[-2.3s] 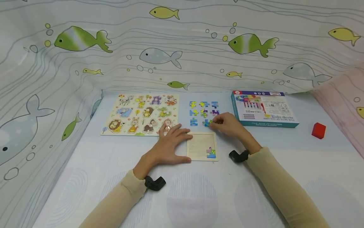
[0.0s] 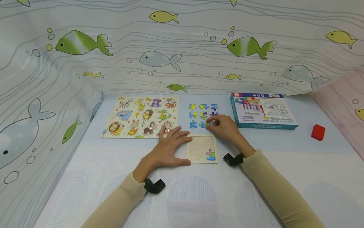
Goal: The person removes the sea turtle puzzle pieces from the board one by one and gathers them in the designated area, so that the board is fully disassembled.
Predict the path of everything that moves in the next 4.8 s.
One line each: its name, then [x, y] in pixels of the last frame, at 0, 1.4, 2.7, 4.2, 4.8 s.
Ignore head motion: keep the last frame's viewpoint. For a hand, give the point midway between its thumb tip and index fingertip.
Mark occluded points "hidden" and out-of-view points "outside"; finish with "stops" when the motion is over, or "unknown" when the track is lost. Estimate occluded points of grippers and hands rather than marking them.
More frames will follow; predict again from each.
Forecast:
pink, green and blue jigsaw puzzle piece: [210, 155] [210, 154] [211, 152] [219, 126] [218, 125]
right hand: [203, 126] [205, 159] [206, 156] [215, 128] [215, 127]

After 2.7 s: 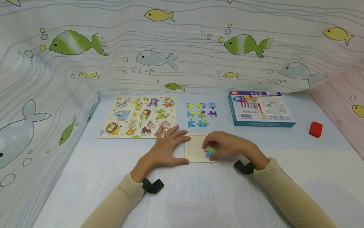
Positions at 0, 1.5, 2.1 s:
pink, green and blue jigsaw puzzle piece: [209, 151] [217, 125] [215, 124]
right hand: [204, 155] [213, 127] [212, 125]

